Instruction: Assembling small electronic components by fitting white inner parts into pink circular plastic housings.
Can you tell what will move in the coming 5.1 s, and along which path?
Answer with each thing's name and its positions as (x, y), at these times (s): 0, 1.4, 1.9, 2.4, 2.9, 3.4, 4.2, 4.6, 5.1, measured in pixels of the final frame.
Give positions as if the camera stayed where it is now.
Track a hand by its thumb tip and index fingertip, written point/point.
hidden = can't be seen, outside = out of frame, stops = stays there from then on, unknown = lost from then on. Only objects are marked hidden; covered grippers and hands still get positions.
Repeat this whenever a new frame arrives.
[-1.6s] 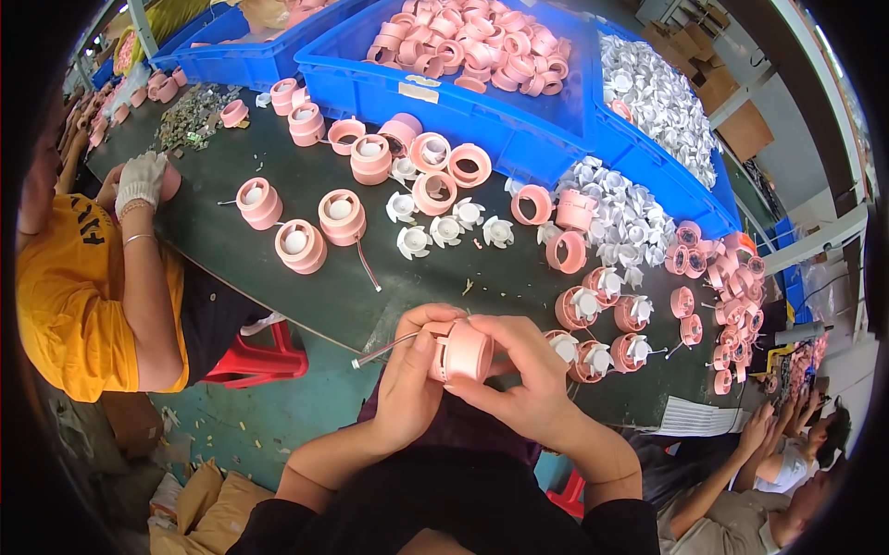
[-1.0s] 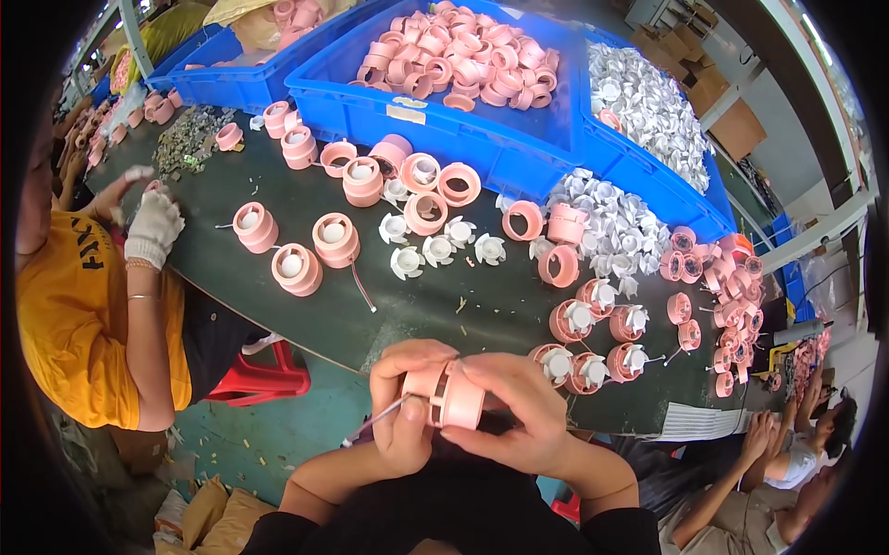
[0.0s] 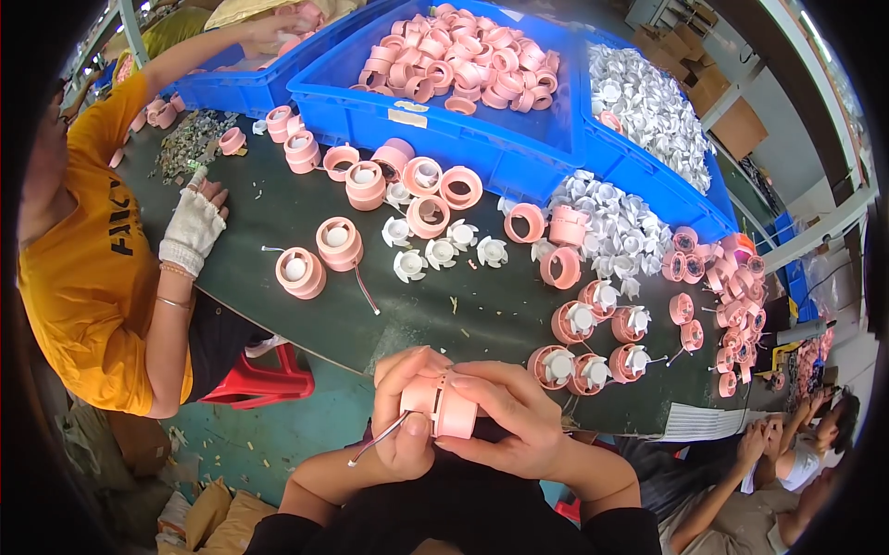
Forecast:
pink wired housing with white fan: (418, 402) (391, 375) (372, 431) (379, 460) (398, 388) (416, 358) (411, 347) stops
pink plastic ring cover: (456, 409) (426, 398) (415, 447) (423, 461) (437, 400) (453, 358) (450, 350) (445, 352) (442, 349)
left hand: (419, 422)/(420, 350) (386, 414)/(399, 326) (378, 485)/(376, 416) (405, 511)/(383, 449) (395, 432)/(419, 353) (398, 348)/(425, 315) (378, 315)/(423, 310) stops
right hand: (442, 439)/(455, 379) (425, 409)/(420, 393) (423, 448)/(425, 443) (413, 480)/(426, 457) (429, 425)/(448, 365) (450, 376)/(450, 320) (454, 379)/(447, 303) (448, 380)/(444, 308) (448, 379)/(441, 308)

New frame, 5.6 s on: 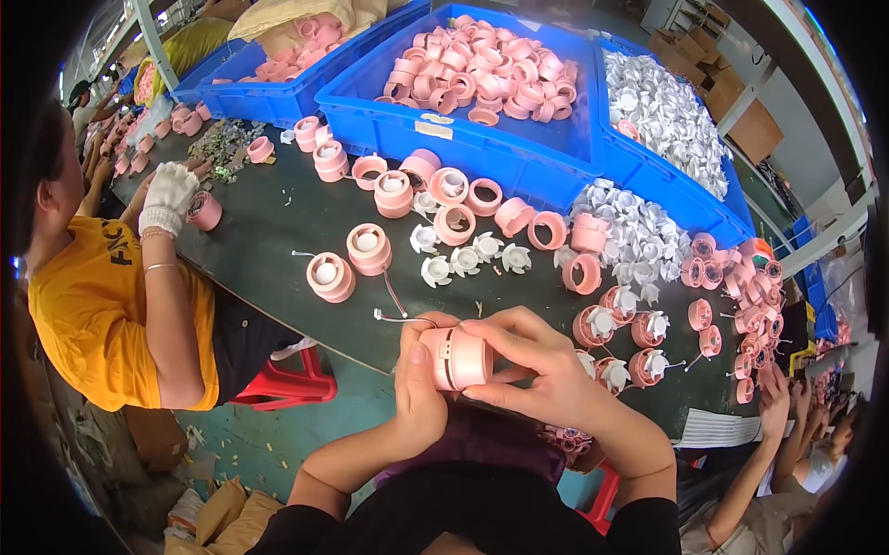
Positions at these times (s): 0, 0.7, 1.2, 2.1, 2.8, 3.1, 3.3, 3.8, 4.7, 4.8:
pink wired housing with white fan: (436, 358) (445, 313) (440, 345) (333, 311) (327, 259) stops
pink plastic ring cover: (468, 357) (455, 339) (439, 376) (332, 304) (322, 249) stops
pink wired housing with white fan: (583, 366) (583, 366) (583, 366) (573, 372) (537, 341) (519, 319) (481, 320) (416, 299) (472, 318) (470, 323)
pink plastic ring cover: (547, 230) (547, 230) (547, 230) (547, 230) (546, 230) (521, 221) (519, 236) (490, 313) stops
left hand: (408, 341)/(444, 319) (477, 371)/(437, 298) (412, 388)/(424, 309) (312, 279)/(315, 282) (535, 371)/(528, 307) (525, 345)/(518, 292) (509, 347)/(472, 285) (422, 314)/(421, 258) (426, 385)/(452, 276) (415, 387)/(442, 275)
right hand: (473, 394)/(462, 326) (467, 373)/(472, 331) (449, 401)/(463, 331) (568, 390)/(584, 344) (556, 253)/(556, 214) (536, 243)/(536, 220) (533, 250)/(527, 235) (525, 313)/(526, 298) (466, 336)/(477, 295) (462, 339)/(471, 297)

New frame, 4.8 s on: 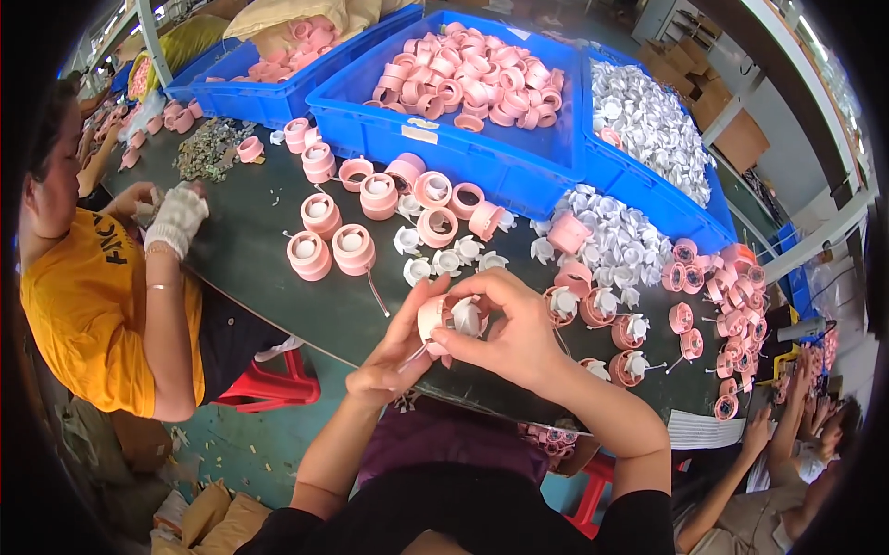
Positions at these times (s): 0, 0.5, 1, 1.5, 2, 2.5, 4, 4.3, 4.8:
pink wired housing with white fan: (450, 321) (399, 340) (423, 331) (424, 339) (425, 347) (424, 360) (436, 333) (336, 298) (326, 282)
pink plastic ring cover: (467, 315) (465, 315) (486, 320) (456, 342) (457, 348) (458, 363) (453, 337) (339, 291) (321, 273)
pink wired housing with white fan: (560, 305) (560, 305) (560, 305) (560, 305) (560, 305) (560, 305) (560, 305) (557, 306) (451, 304)
left hand: (396, 384)/(424, 275) (355, 315)/(398, 291) (397, 311)/(425, 291) (395, 316)/(436, 301) (402, 321)/(438, 305) (408, 353)/(438, 326) (466, 366)/(434, 304) (325, 287)/(321, 281) (356, 309)/(321, 277)
right hand: (442, 337)/(451, 296) (460, 304)/(482, 262) (483, 316)/(481, 292) (459, 372)/(454, 310) (459, 379)/(454, 317) (460, 393)/(457, 333) (450, 380)/(460, 319) (560, 332)/(568, 281) (443, 236)/(444, 195)

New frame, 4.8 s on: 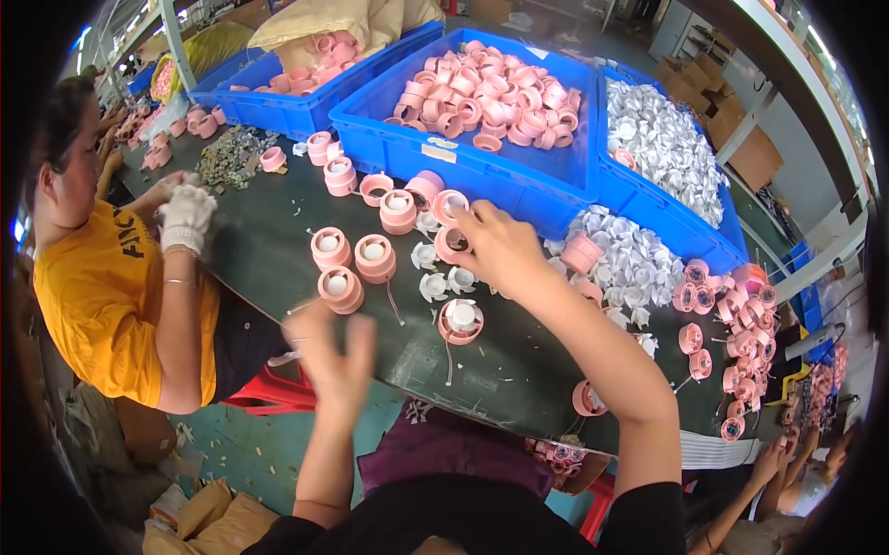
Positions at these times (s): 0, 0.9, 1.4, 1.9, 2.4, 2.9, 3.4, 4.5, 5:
pink wired housing with white fan: (461, 321) (483, 356) (483, 380) (432, 372) (440, 384) (434, 405) (432, 405) (343, 292) (344, 289)
pink plastic ring cover: (453, 244) (519, 355) (519, 375) (496, 369) (472, 384) (469, 408) (465, 408) (339, 283) (339, 280)
pink plastic ring cover: (586, 293) (586, 293) (586, 293) (586, 293) (586, 293) (586, 293) (586, 293) (580, 298) (593, 314)
left hand: (368, 323)/(336, 291) (490, 382)/(472, 326) (422, 433)/(468, 345) (402, 368)/(435, 337) (422, 373)/(454, 347) (422, 425)/(450, 374) (423, 422)/(457, 356) (326, 290)/(316, 283) (525, 403)/(518, 339)
right hand: (455, 254)/(457, 214) (506, 388)/(510, 329) (497, 409)/(492, 345) (480, 401)/(481, 350) (464, 413)/(475, 357) (462, 438)/(468, 388) (461, 434)/(470, 377) (586, 296)/(596, 295) (580, 334)/(591, 289)

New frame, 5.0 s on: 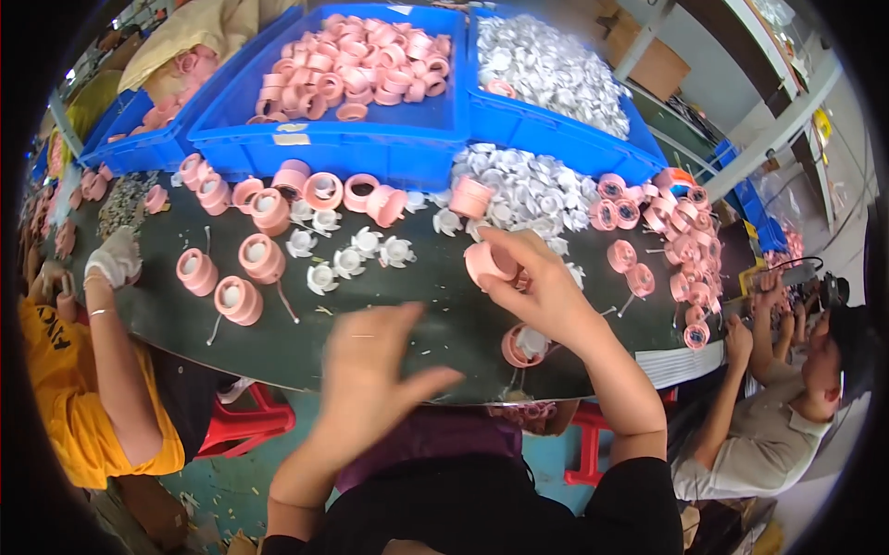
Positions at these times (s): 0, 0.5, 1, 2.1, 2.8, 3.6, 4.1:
pink wired housing with white fan: (525, 344) (416, 331) (339, 364) (332, 390) (328, 407) (331, 412) (329, 416)
pink plastic ring cover: (490, 264) (497, 318) (366, 357) (363, 394) (361, 407) (357, 413) (358, 416)
left hand: (448, 375)/(416, 310) (440, 343)/(398, 306) (347, 368)/(333, 329) (313, 390)/(337, 354) (321, 421)/(333, 382) (326, 426)/(337, 387) (346, 439)/(331, 396)
right hand: (488, 286)/(487, 236) (484, 347)/(500, 291) (374, 389)/(356, 330) (377, 423)/(375, 382) (368, 440)/(363, 382) (363, 444)/(354, 385) (361, 442)/(354, 390)

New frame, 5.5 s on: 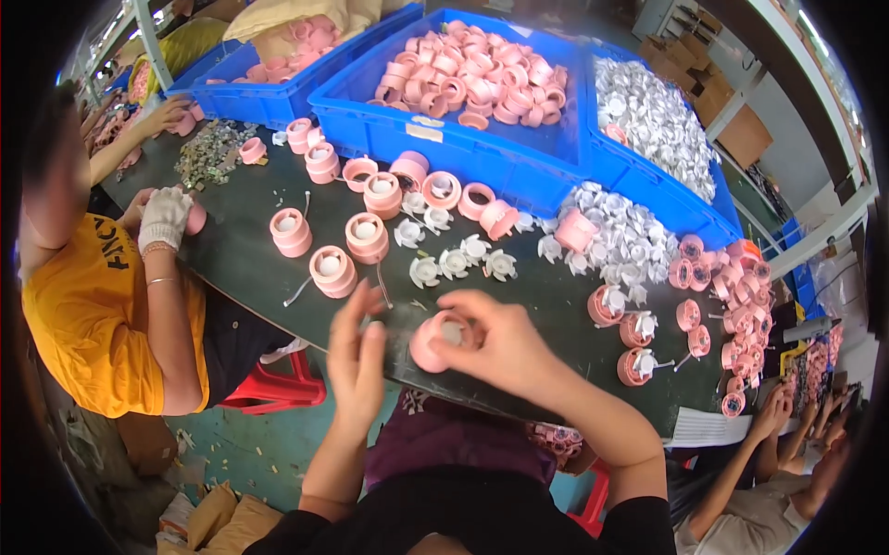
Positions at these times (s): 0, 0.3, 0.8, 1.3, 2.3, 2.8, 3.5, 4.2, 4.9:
pink wired housing with white fan: (433, 347) (345, 292) (328, 268) stops
pink plastic ring cover: (450, 334) (350, 285) (323, 258) stops
pink wired housing with white fan: (636, 366) (636, 366) (642, 369) (543, 348) (415, 330) (413, 338) (402, 356) (411, 371) (403, 402)
pink plastic ring cover: (576, 232) (576, 232) (576, 232) (576, 232) (517, 306) (475, 372) (471, 359) (464, 377) (443, 410)
left hand: (376, 329)/(360, 284) (319, 312)/(293, 284) (413, 306)/(407, 269) (532, 385)/(532, 316) (456, 351)/(408, 304) (421, 349)/(398, 305) (431, 381)/(397, 322) (404, 390)/(408, 332) (404, 425)/(404, 373)
right hand: (438, 346)/(444, 304) (341, 307)/(344, 270) (617, 331)/(652, 301) (530, 377)/(540, 325) (498, 339)/(510, 263) (451, 407)/(466, 330) (451, 397)/(476, 325) (451, 405)/(469, 344) (439, 439)/(437, 394)

